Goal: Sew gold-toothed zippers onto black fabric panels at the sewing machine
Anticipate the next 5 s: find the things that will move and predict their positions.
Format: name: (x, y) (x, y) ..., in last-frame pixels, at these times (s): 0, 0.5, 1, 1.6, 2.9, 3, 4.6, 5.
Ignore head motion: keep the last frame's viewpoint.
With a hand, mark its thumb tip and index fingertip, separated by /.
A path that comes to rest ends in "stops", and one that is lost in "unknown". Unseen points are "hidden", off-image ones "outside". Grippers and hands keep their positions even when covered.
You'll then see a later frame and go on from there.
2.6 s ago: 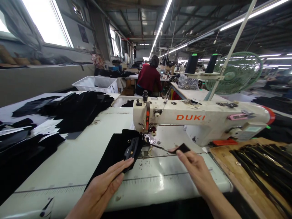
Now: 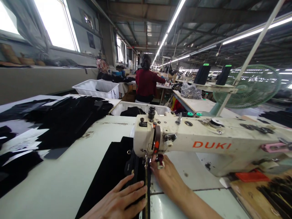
black fabric panel with leather trim and gold hardware: (118, 173) (116, 178) (118, 178) (119, 167) (121, 152) (121, 152) (179, 190) (180, 192)
gold-toothed black zipper: (147, 189) (147, 197) (147, 196) (146, 185) (146, 170) (146, 170) (150, 198) (151, 201)
plain black fabric panel: hidden hidden hidden hidden hidden hidden (66, 125) (61, 130)
left hand: (138, 208)/(149, 202) outside/(152, 205) outside/(155, 209) (138, 216)/(153, 189) (139, 201)/(147, 167) (139, 200)/(147, 167) (76, 128)/(73, 129) (64, 119)/(62, 125)
right hand: (154, 167)/(148, 162) (153, 162)/(150, 162) (155, 163)/(152, 159) (155, 178)/(145, 167) (158, 181)/(146, 169) (159, 181)/(146, 169) (167, 185)/(157, 176) (159, 190)/(150, 173)

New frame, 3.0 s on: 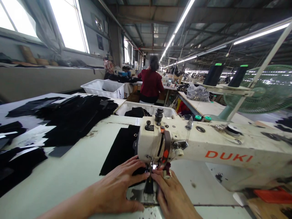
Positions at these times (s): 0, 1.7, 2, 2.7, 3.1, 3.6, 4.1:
black fabric panel with leather trim and gold hardware: (125, 155) (187, 204) (188, 208) (185, 214) (186, 210) (185, 206) (185, 205)
gold-toothed black zipper: (150, 176) (153, 210) (154, 214) (149, 211) (150, 210) (150, 206) (150, 204)
plain black fabric panel: hidden (72, 123) (66, 128) (109, 204) (110, 203) (112, 199) (112, 198)
left hand: (142, 211)/(151, 174) (81, 127)/(78, 128) (70, 117)/(67, 123) outside/(145, 212) outside/(153, 196) outside/(150, 191) outside/(151, 189)
right hand: (163, 191)/(149, 176) (172, 196)/(162, 186) (164, 201)/(154, 181) (158, 217)/(146, 193) (156, 212)/(146, 189) (160, 208)/(147, 190) (159, 207)/(150, 191)

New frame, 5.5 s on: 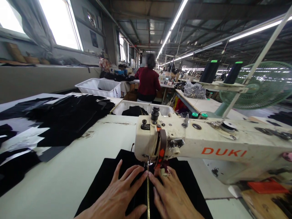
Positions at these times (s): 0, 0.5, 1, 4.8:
black fabric panel with leather trim and gold hardware: (180, 190) (182, 189) (179, 194) (178, 183)
gold-toothed black zipper: (148, 192) (149, 192) (149, 204) (148, 180)
plain black fabric panel: (116, 186) (117, 187) (115, 192) (116, 171)
left hand: (142, 202)/(150, 172) (141, 203)/(151, 173) (144, 198)/(150, 171) outside/(155, 215)
right hand: (156, 187)/(148, 174) (156, 186)/(147, 174) (157, 184)/(147, 171) (151, 199)/(144, 203)

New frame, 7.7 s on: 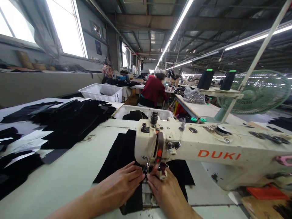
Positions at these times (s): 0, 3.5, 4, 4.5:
black fabric panel with leather trim and white label: hidden (38, 213) (49, 211) (59, 209)
left hand: (138, 184)/(150, 178) (82, 200)/(92, 176) unknown

